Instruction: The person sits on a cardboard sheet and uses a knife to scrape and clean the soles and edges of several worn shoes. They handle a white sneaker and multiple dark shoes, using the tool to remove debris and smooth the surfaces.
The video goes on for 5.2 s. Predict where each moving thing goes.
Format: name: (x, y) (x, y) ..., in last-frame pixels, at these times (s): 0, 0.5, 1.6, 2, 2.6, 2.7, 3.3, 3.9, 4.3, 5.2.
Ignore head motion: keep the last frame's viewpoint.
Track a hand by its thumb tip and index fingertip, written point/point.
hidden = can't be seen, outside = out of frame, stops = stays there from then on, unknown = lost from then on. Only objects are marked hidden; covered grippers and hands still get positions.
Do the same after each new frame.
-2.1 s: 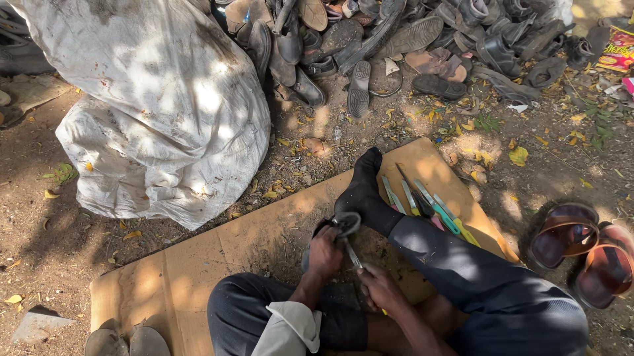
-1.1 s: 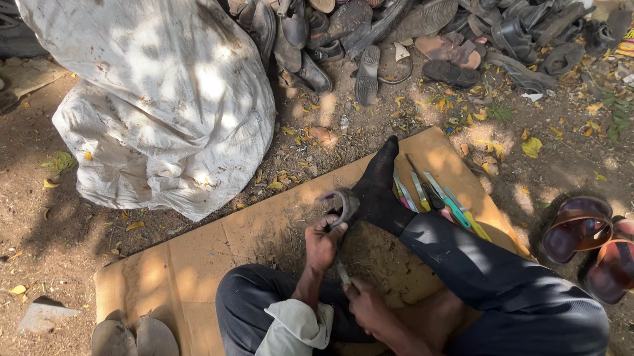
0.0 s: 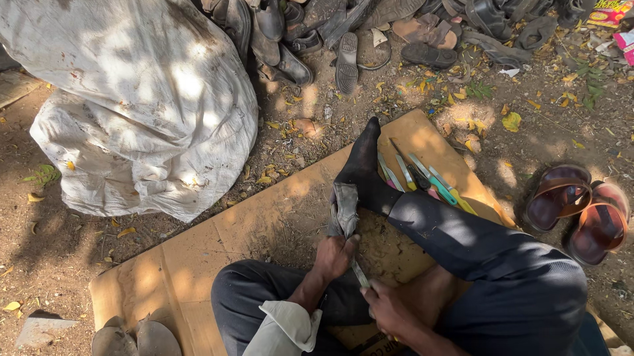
yellow-handled knife: (364, 285) (360, 277) (361, 276) (336, 209) (334, 213) (339, 239) (347, 246) (370, 254) (336, 238) (387, 256)
dark shoe upper with grey lining: (344, 216) (343, 218) (300, 215) (304, 216) (305, 211) (306, 215) (298, 238) (311, 252) (310, 249) (143, 310)
dark sole with grid-pattern heel: hidden (355, 231) (335, 228) stops
left hand: (356, 236)/(345, 252) (351, 232)/(348, 251) (328, 209)/(318, 205) (326, 210)/(320, 211) (326, 214)/(322, 217) (323, 214)/(319, 213) (321, 226)/(317, 229) (317, 237)/(313, 237) (317, 239)/(312, 237) (214, 286)/(193, 288)
right hand: (362, 285)/(358, 289) (355, 277)/(353, 281) (362, 283)/(359, 263) (337, 217)/(333, 201) (341, 229)/(334, 218) (342, 248)/(334, 231) (349, 258)/(337, 238) (372, 264)/(359, 239) (342, 250)/(329, 238) (390, 267)/(381, 243)

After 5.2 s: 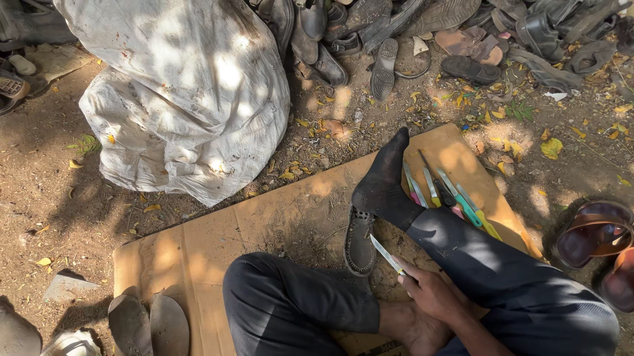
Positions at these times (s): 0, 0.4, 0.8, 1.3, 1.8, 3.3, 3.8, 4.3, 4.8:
yellow-handled knife: (398, 269) (405, 263) (395, 263) (387, 244) (321, 93) (320, 71) (332, 58) (332, 234) (442, 265)
dark shoe upper with grey lining: (150, 299) (45, 327) stops
dark sole with grid-pattern heel: (361, 240) (355, 238) (305, 233) hidden hidden hidden hidden hidden hidden
flat grey-brown sole: (304, 45) (304, 45) (304, 45) (304, 45) (304, 45) (304, 45) (314, 45) (331, 185) (279, 242)
left hand: (226, 276)/(206, 275) (344, 237)/(343, 244) (274, 235)/(292, 245) (295, 198)/(302, 199) (348, 215)/(348, 214) (352, 223)/(353, 230) (335, 211)/(339, 217) (323, 203)/(327, 205) (251, 234)/(254, 234)
right hand: (400, 280)/(394, 255) (405, 272)/(402, 246) (399, 277)/(395, 258) (383, 254)/(385, 254) (337, 100)/(331, 85) (311, 85)/(313, 79) (316, 71)/(318, 65) (327, 237)/(330, 222) (421, 275)/(423, 264)

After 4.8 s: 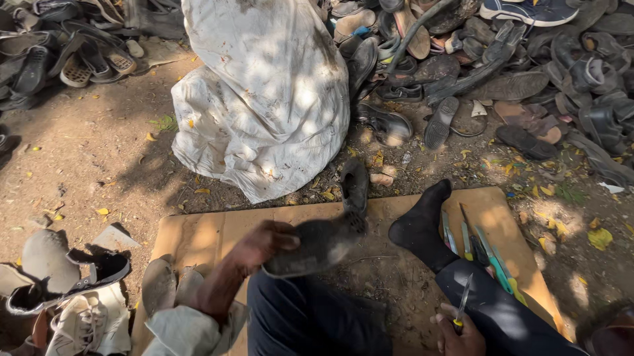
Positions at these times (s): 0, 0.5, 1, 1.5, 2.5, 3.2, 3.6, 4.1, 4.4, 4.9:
yellow-handled knife: (462, 311) (434, 293) (425, 295) (409, 288) (408, 279) (402, 266) (392, 272) (381, 275) (373, 281) (368, 292)
dusty black slip-on shoe: (355, 188) (349, 179) (334, 184) (352, 223) (365, 231) (366, 231) (368, 230) (369, 231) (367, 233) (372, 233)
left hand: (295, 232)/(295, 233) (376, 199)/(367, 188) (355, 201)/(335, 207) (348, 240)/(339, 229) (371, 251)/(370, 248) (374, 266)/(377, 255) (375, 249)/(373, 243) (378, 248)/(375, 242) (379, 248)/(376, 242) (384, 250)/(380, 250)
right hand: (439, 316)/(442, 306) (417, 301)/(419, 295) (414, 300)/(415, 293) (406, 297)/(403, 291) (406, 291)/(410, 282) (401, 272)/(404, 273) (392, 271)/(391, 276) (381, 276)/(375, 273) (373, 280)/(366, 281) (367, 302)/(363, 301)

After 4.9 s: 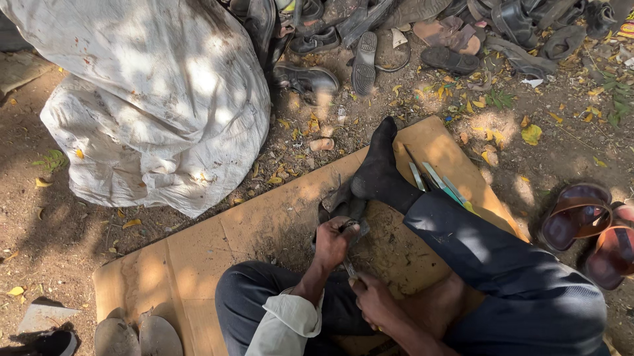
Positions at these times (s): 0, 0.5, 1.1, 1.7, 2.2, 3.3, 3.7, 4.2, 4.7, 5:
yellow-handled knife: (352, 275) (368, 290) (377, 300) (378, 303) (368, 295) (383, 235) (381, 239) (394, 247) (396, 248) (412, 273)
dusty black slip-on shoe: (342, 213) (352, 226) (363, 226) (377, 232) (384, 228) (346, 221) (346, 227) stops
left hand: (355, 229)/(352, 229) (373, 262)/(366, 260) (380, 243)/(370, 258) (387, 231)/(392, 235) (397, 234)/(401, 233) (367, 224)/(368, 217) (368, 224)/(365, 219) (370, 228)/(364, 220) stops
right hand: (352, 285)/(349, 284) (366, 281)/(362, 288) (375, 298)/(378, 307) (374, 292)/(367, 297) (368, 271)/(362, 276) (377, 243)/(381, 248) (359, 280)/(367, 286) (398, 259)/(397, 253) (391, 250)/(397, 257) (412, 276)/(414, 281)

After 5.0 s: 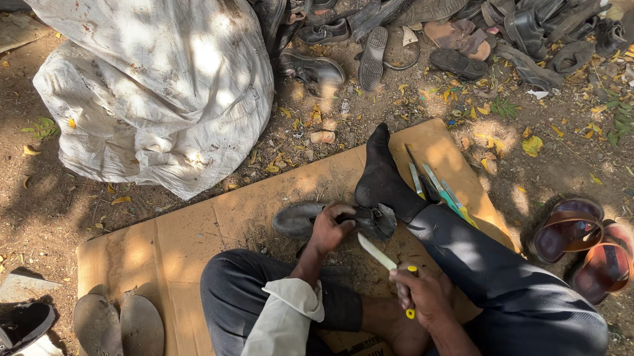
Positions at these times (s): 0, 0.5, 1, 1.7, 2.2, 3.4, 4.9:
yellow-handled knife: (392, 268) (351, 248) (358, 252) (359, 252) (349, 251) (328, 259) (361, 253)
left hand: (353, 223)/(352, 212) (344, 230)/(345, 241) (358, 242)/(361, 246) (359, 243)/(361, 248) (350, 237)/(350, 246) (302, 216)/(310, 219) (352, 241)/(344, 230)
right hand: (392, 271)/(393, 276) (352, 270)/(351, 262) (353, 269)/(351, 259) (353, 269)/(353, 260) (355, 271)/(350, 260) (333, 275)/(332, 262) unknown

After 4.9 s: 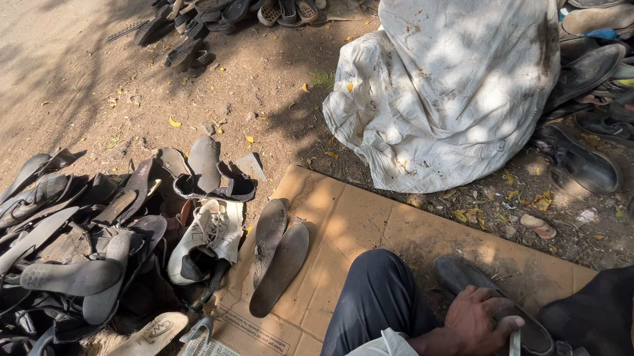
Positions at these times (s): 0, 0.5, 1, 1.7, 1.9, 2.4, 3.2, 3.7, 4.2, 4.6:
yellow-handled knife: (515, 342) outside outside outside outside (504, 340) (480, 321) (470, 323) (469, 337) (480, 341)
dusty black slip-on shoe: (490, 302) (470, 305) (470, 290) (467, 286) (468, 285) (464, 285) (459, 279) (460, 275) (468, 278) (462, 279)
left hand: (514, 324)/(509, 307) (503, 320)/(500, 315) (514, 303)/(509, 296) (514, 290)/(503, 284) (513, 286)/(507, 284) (503, 284)/(503, 282) (493, 269)/(494, 264) (483, 261)/(486, 258) (477, 299)/(456, 274) (464, 297)/(456, 291)

